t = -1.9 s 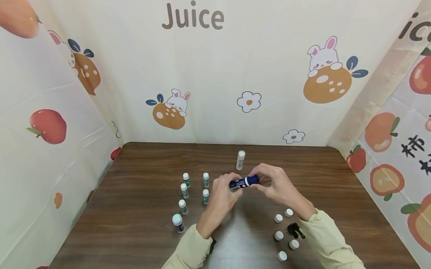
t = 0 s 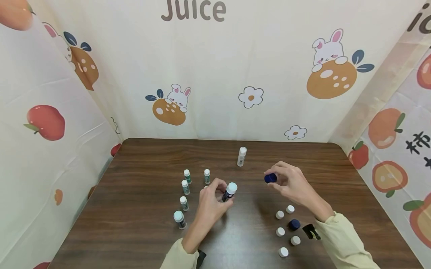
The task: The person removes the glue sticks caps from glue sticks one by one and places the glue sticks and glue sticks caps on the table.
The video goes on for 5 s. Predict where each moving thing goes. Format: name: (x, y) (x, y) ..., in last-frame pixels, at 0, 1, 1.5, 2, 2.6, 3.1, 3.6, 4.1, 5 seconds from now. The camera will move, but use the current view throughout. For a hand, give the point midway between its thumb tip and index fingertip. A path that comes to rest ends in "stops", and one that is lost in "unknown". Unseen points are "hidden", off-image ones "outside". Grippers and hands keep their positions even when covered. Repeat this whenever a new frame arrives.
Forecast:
dark blue glue stick: (229, 193) (210, 203) (207, 204) stops
dark blue cap: (271, 178) (277, 190) (276, 196) (275, 201) stops
left hand: (230, 195) (211, 207) (207, 207) (207, 201) (225, 180) (241, 170) (242, 165) (242, 161) (245, 159)
right hand: (268, 182) (275, 194) (276, 199) (276, 205) (276, 203) (282, 197) (281, 191) (276, 187) (272, 173)

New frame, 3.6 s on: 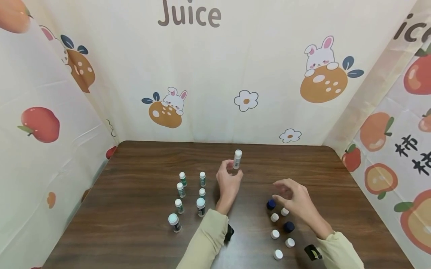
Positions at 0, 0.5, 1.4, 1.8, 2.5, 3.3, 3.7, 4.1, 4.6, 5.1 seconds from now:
white glue stick: (237, 161) (236, 161) (239, 160) (241, 161) (246, 167) (242, 181) (240, 182) (240, 184) (238, 196) (229, 213)
clear plastic cap: (238, 153) (238, 153) (242, 154) (246, 156) (254, 162) (252, 175) (252, 176) (255, 172) (261, 171) (266, 175)
left hand: (237, 167) (237, 164) (240, 162) (242, 164) (246, 170) (243, 184) (241, 186) (239, 189) (239, 200) (231, 217)
right hand: (275, 193) (271, 189) (266, 175) (264, 169) (258, 165) (251, 178) (251, 178) (255, 175) (261, 173) (265, 177)

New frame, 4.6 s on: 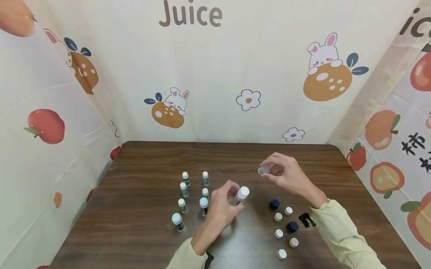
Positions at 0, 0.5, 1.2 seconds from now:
white glue stick: (240, 196) (231, 213) (208, 227)
clear plastic cap: (264, 170) (268, 175) (274, 187)
left hand: (241, 199) (233, 216) (211, 230)
right hand: (263, 173) (268, 176) (273, 189)

